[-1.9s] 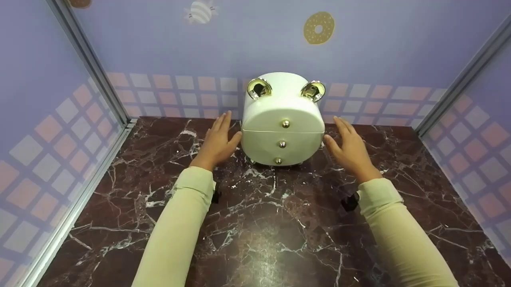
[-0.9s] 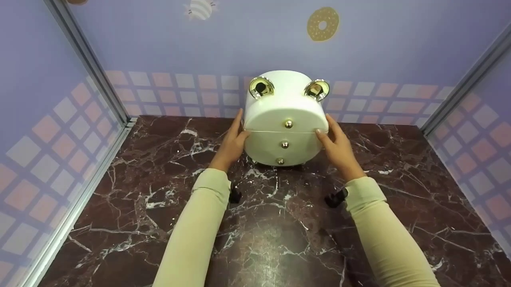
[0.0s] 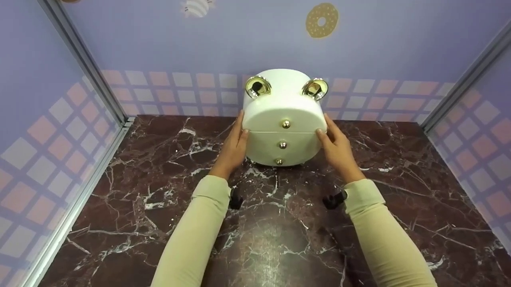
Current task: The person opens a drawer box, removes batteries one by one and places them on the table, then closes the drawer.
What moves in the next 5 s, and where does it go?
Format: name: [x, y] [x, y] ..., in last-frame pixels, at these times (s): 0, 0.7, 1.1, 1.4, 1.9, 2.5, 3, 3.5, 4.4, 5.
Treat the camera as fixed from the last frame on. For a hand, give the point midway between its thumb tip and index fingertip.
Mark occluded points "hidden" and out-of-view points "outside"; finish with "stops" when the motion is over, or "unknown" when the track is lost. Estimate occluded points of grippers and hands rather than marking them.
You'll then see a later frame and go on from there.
left hand: [242, 116] [239, 121] [239, 122] [240, 123] [240, 128] stops
right hand: [318, 118] [318, 123] [318, 126] [318, 127] [318, 128] [318, 130] [317, 129] [302, 129] [279, 123] [277, 124]

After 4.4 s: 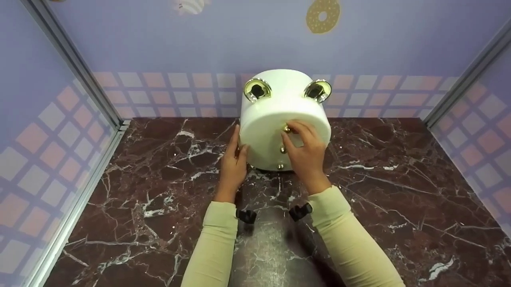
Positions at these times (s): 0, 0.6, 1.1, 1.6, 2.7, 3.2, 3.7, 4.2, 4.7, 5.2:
white semicircular drawer with gold knob: [286, 125] [284, 125] [285, 125] [286, 133] [288, 148] [289, 151] stops
right hand: [282, 124] [280, 125] [281, 128] [280, 137] [283, 155] [284, 160] [285, 161] [302, 147] [317, 131] [310, 139]

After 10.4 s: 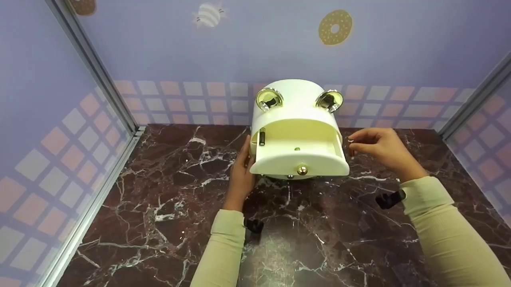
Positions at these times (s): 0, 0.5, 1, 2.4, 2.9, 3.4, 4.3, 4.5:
red battery: [350, 148] hidden hidden hidden [340, 182] stops
right hand: [345, 141] [339, 151] [337, 160] [339, 175] [341, 169] [346, 154] [332, 131] [327, 132]

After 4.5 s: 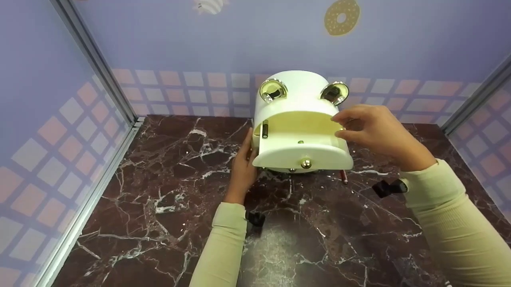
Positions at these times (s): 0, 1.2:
right hand: [332, 125] [317, 149]

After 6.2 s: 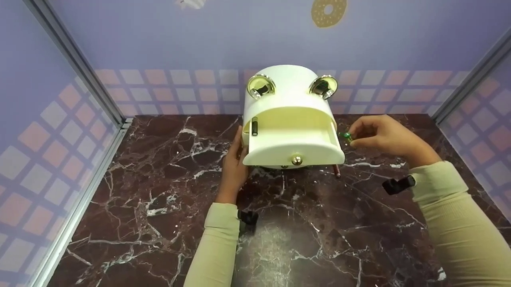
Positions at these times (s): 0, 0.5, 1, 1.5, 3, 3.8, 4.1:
green and gold battery: [347, 139] [350, 146] [351, 157] [350, 166] [346, 168] [352, 166] [352, 166]
right hand: [347, 139] [347, 146] [346, 153] [345, 161] [344, 166] [352, 146] [349, 134]

